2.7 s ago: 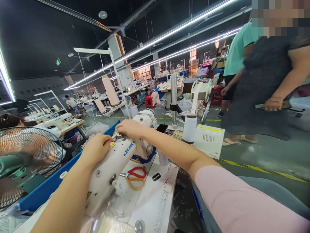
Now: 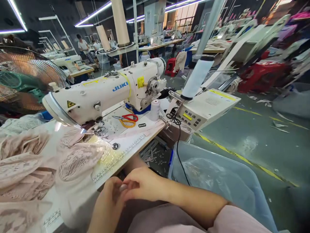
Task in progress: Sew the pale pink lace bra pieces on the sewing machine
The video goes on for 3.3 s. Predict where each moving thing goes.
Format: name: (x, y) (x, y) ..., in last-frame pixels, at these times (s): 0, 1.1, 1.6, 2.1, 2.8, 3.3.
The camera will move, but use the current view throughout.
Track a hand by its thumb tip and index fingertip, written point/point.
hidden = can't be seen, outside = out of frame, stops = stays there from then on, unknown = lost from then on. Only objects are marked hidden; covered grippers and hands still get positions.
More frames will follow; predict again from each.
small metal bobbin case: hidden (126, 170) (122, 178) (121, 188) (120, 189) (127, 196)
right hand: (122, 202)/(122, 192) (130, 170)/(129, 173) (125, 183)/(125, 187) (125, 184)/(127, 192) (135, 189)/(138, 191) (128, 182)/(130, 187)

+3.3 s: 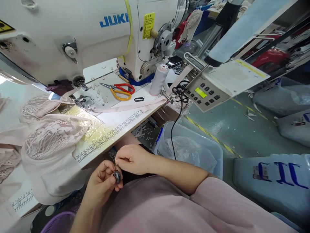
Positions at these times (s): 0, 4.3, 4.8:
right hand: (118, 161)/(120, 167) (107, 130)/(109, 135) (109, 132)/(110, 135)

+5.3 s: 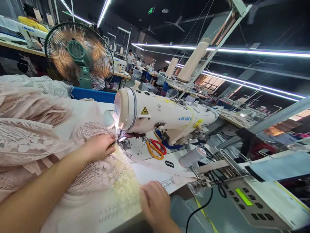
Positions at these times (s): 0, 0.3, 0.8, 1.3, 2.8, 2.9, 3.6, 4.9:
wooden-handled awl: hidden hidden hidden hidden (130, 164) (130, 164) (135, 168) (151, 143)
left hand: (115, 148)/(115, 142) (113, 156)/(116, 142) (111, 155)/(115, 142) (109, 159)/(117, 146) (109, 160)/(116, 148) (108, 160)/(116, 148) (108, 160)/(116, 148) (105, 161)/(104, 158)
right hand: (145, 190)/(143, 195) (145, 188)/(143, 193) (156, 138)/(155, 139) (154, 136)/(149, 137) (123, 156)/(122, 159) (123, 156)/(122, 159) (125, 159)/(124, 162) (155, 143)/(150, 140)

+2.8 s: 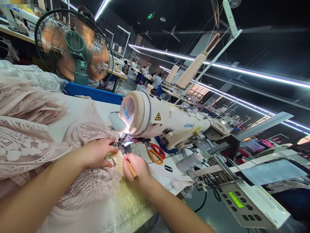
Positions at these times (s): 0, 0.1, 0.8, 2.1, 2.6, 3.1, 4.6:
wooden-handled awl: (131, 169) (131, 169) (138, 173) (150, 147) (155, 147) stops
pale pink lace bra piece: (90, 180) (90, 180) (90, 180) (90, 180) (94, 175) (99, 172) (103, 174)
left hand: (109, 165)/(116, 152) (109, 165)/(116, 152) (109, 165)/(116, 152) (107, 167)/(105, 164) (123, 151)/(113, 147) (110, 151)/(115, 144) (117, 151)/(116, 149)
right hand: (126, 161)/(124, 164) (126, 161)/(124, 164) (129, 165)/(128, 167) (156, 147)/(151, 144) (109, 205)/(106, 189) (116, 180)/(123, 190) (129, 173)/(125, 174)

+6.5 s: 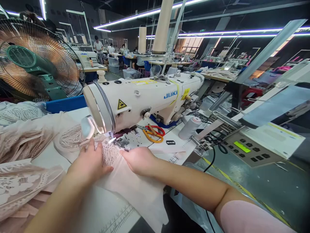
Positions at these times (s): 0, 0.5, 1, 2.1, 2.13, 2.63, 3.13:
pale pink lace bra piece: (110, 157) (105, 152) (103, 150) (97, 144) (97, 144) (93, 140) (93, 141)
left hand: (109, 166)/(98, 141) (103, 156)/(95, 135) (101, 151)/(95, 135) (121, 184)/(125, 169) (121, 184)/(125, 168) (117, 174)/(118, 159) (118, 174)/(118, 165)
right hand: (131, 162)/(123, 154) (132, 163)/(122, 154) (126, 164)/(127, 160) (136, 170)/(132, 167) (136, 170)/(132, 167) (132, 164)/(122, 157) (132, 164)/(125, 156)

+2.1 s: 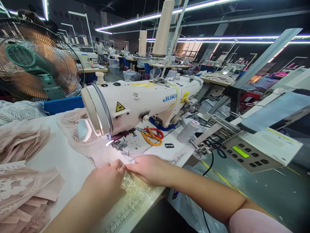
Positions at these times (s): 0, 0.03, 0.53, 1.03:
left hand: (118, 188)/(123, 172) (118, 188)/(122, 171) (114, 177)/(116, 162) (115, 178)/(115, 168)
right hand: (134, 174)/(130, 171) (134, 173)/(129, 170) (130, 168)/(120, 160) (130, 167)/(123, 159)

